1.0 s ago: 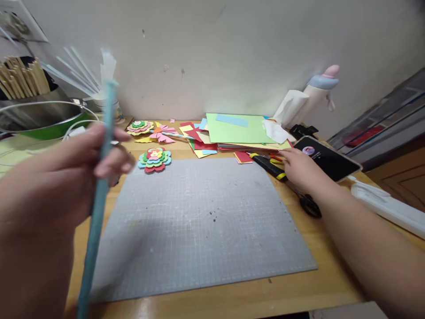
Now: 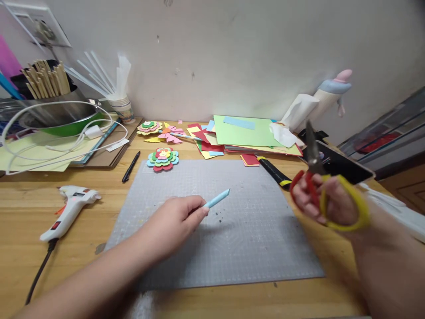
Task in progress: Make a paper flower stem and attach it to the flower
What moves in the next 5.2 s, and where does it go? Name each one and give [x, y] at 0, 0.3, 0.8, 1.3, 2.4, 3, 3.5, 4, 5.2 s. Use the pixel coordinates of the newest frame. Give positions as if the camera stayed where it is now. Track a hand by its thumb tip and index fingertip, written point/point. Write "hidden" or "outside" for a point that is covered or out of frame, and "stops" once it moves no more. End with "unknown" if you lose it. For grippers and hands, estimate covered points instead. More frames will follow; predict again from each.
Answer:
long light blue rolled paper stem: [212, 202] [207, 195] [128, 249] [127, 259] [131, 258] [134, 230] [123, 232] [155, 181] [224, 186]
scissors with red and yellow handles: [321, 180] [260, 246] [226, 238] [218, 240] [221, 252] [241, 193] [250, 189] stops
short light blue paper tube piece: hidden hidden hidden hidden hidden [212, 208] [205, 212] [92, 168] [92, 168]
left hand: [207, 208]/[197, 224] [202, 201]/[194, 213] [208, 212]/[201, 214] [203, 215]/[193, 225] [203, 220]/[194, 227] [204, 221]/[197, 218] [203, 249]/[207, 231] unknown
right hand: [317, 170]/[297, 189] [255, 258]/[247, 259] [214, 257]/[224, 256] [215, 244]/[219, 265] [207, 239]/[216, 274] [239, 199]/[239, 191] [203, 212]/[202, 207] [210, 212]/[199, 189] [219, 190]/[218, 183]

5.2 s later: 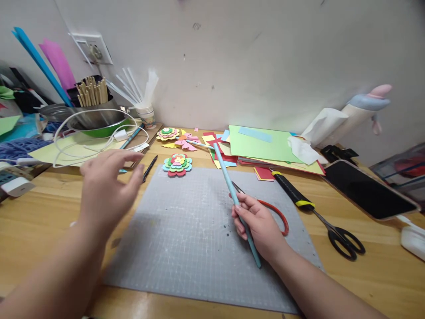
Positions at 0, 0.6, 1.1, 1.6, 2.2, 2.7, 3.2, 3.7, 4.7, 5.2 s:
long light blue rolled paper stem: [235, 199] [235, 202] [244, 201] [243, 200] [244, 209] [238, 218] [219, 219] [226, 220] [231, 246] [235, 249]
layered paper flower with red and blue outer petals: [177, 164] [177, 164] [177, 164] [188, 157] [204, 226] [197, 203] [194, 202] [196, 200] [195, 202] [194, 205]
right hand: [230, 202]/[229, 195] [230, 203]/[230, 196] [237, 200]/[237, 196] [237, 201]/[236, 195] [237, 202]/[232, 188] [230, 209]/[222, 210] [224, 228]/[210, 210] [224, 226]/[214, 208] [218, 226]/[208, 213] [218, 231]/[209, 221]

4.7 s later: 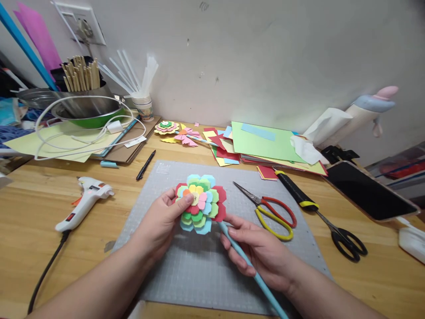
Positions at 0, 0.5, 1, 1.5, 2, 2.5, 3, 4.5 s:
layered paper flower with red and blue outer petals: [200, 203] [198, 206] [200, 209] [206, 205] [207, 205] [206, 203] [206, 203] [206, 210]
left hand: [194, 193]/[193, 188] [192, 195]/[189, 180] [195, 197]/[191, 183] [202, 198]/[208, 196] [202, 203]/[207, 194] [202, 200]/[208, 189] [203, 200]/[207, 192] [191, 194]/[211, 204]
right hand: [225, 228]/[213, 214] [224, 234]/[214, 223] [223, 236]/[213, 224] [222, 233]/[213, 218] [228, 238]/[216, 222] [225, 237]/[213, 220] [223, 236]/[213, 219] [226, 229]/[217, 214]

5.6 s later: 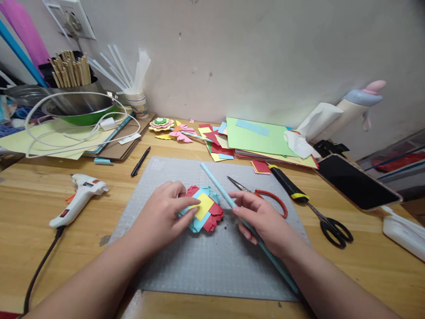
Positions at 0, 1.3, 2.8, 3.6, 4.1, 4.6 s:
long light blue rolled paper stem: [246, 223] [236, 243] [236, 246] stops
white hot glue gun: [78, 199] [105, 222] hidden [140, 230] [144, 232] [144, 232]
left hand: [194, 206]/[199, 204] [121, 219]/[137, 218] unknown
right hand: [227, 206]/[223, 196] [219, 220]/[211, 213] [218, 229]/[210, 218] stops

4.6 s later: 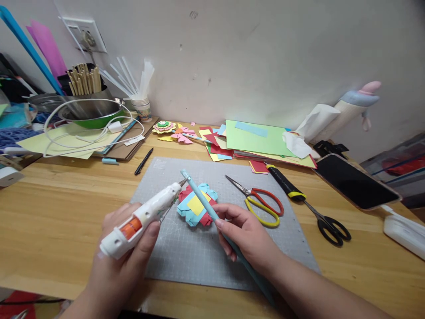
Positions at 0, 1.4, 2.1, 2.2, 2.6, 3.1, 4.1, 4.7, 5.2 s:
white hot glue gun: [143, 218] [149, 221] [147, 222] [147, 224] [152, 225] [151, 226] [158, 228] stops
left hand: [151, 221]/[151, 231] [156, 225]/[162, 227] [156, 228]/[160, 233] [156, 229]/[164, 228] [158, 227]/[163, 234] [158, 229]/[167, 229] [164, 232]/[173, 230] [162, 231]/[165, 238] [166, 231]/[169, 238]

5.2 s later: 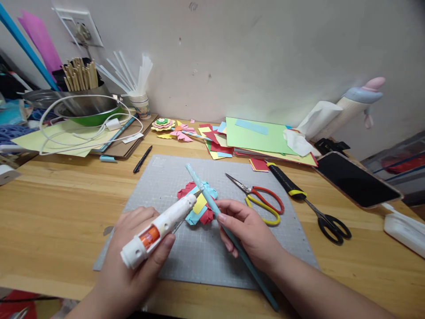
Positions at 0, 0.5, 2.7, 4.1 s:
long light blue rolled paper stem: [229, 233] [230, 233] [251, 239] [231, 222]
white hot glue gun: [159, 228] [159, 230] [66, 183] [66, 183]
left hand: [166, 230]/[169, 237] [165, 231]/[168, 239] [133, 201]/[120, 179] [182, 185]/[182, 193]
right hand: [213, 212]/[207, 206] [214, 212]/[208, 206] [230, 215]/[224, 212] [226, 221]/[216, 209]

